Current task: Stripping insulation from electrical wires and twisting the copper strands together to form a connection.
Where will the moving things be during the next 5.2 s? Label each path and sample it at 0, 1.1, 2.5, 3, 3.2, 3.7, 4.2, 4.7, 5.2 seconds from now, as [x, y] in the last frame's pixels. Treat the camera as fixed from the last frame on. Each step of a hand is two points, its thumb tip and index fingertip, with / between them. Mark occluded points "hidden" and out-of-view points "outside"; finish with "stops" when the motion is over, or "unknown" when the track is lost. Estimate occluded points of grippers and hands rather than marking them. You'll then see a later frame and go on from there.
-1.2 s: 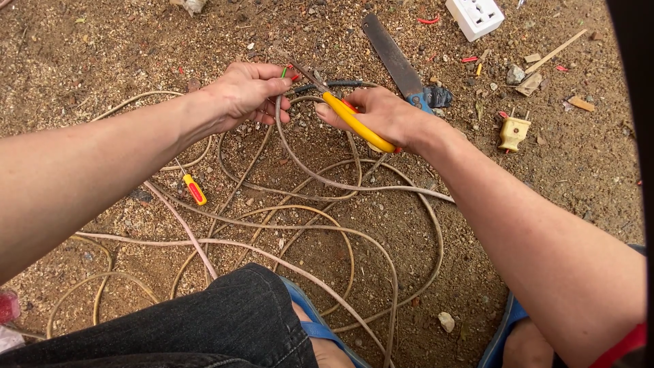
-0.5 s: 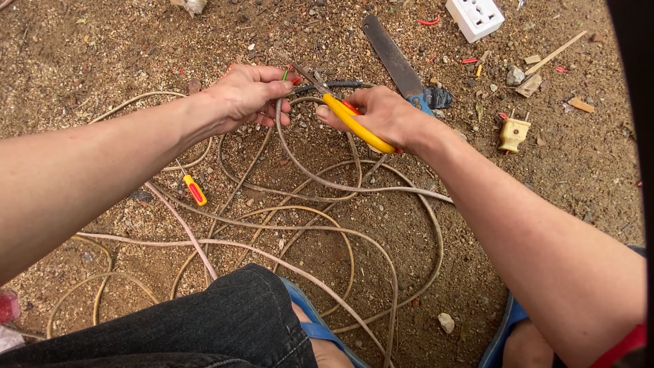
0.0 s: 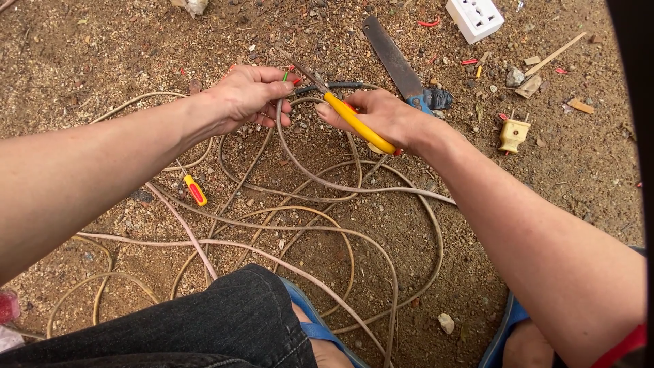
scissors with yellow and red handles: [340, 107] [340, 109] [335, 111] [333, 115] [332, 115] [357, 96] [342, 112] stops
left hand: [289, 86]/[300, 80] [290, 88]/[301, 85] [286, 84]/[295, 74] [285, 83]/[293, 84] [285, 84]/[293, 84] [276, 73]/[286, 76] [271, 71]/[280, 69] [262, 67]/[266, 61] [250, 71]/[254, 68]
right hand: [321, 108]/[339, 129] [319, 114]/[336, 129] [317, 115]/[339, 133] [315, 122]/[346, 137] [316, 124]/[349, 140] [337, 89]/[356, 125] [321, 108]/[349, 137] [319, 110]/[344, 135] [324, 107]/[349, 129]

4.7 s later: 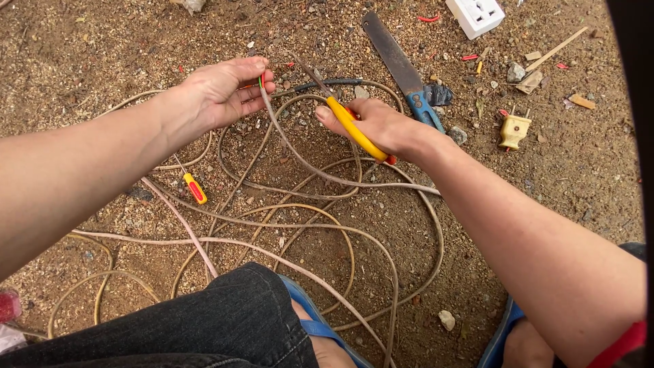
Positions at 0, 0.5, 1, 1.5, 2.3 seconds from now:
scissors with yellow and red handles: [339, 111] [344, 109] [332, 104] [323, 115] [323, 116]
left hand: [261, 66]/[266, 61] [249, 71]/[254, 67] [265, 62]/[266, 56] [271, 69]/[273, 72] [276, 76]/[274, 78]
right hand: [318, 110]/[343, 135] [323, 107]/[348, 129] [314, 102]/[331, 121] [304, 120]/[329, 123] [300, 124]/[331, 137]

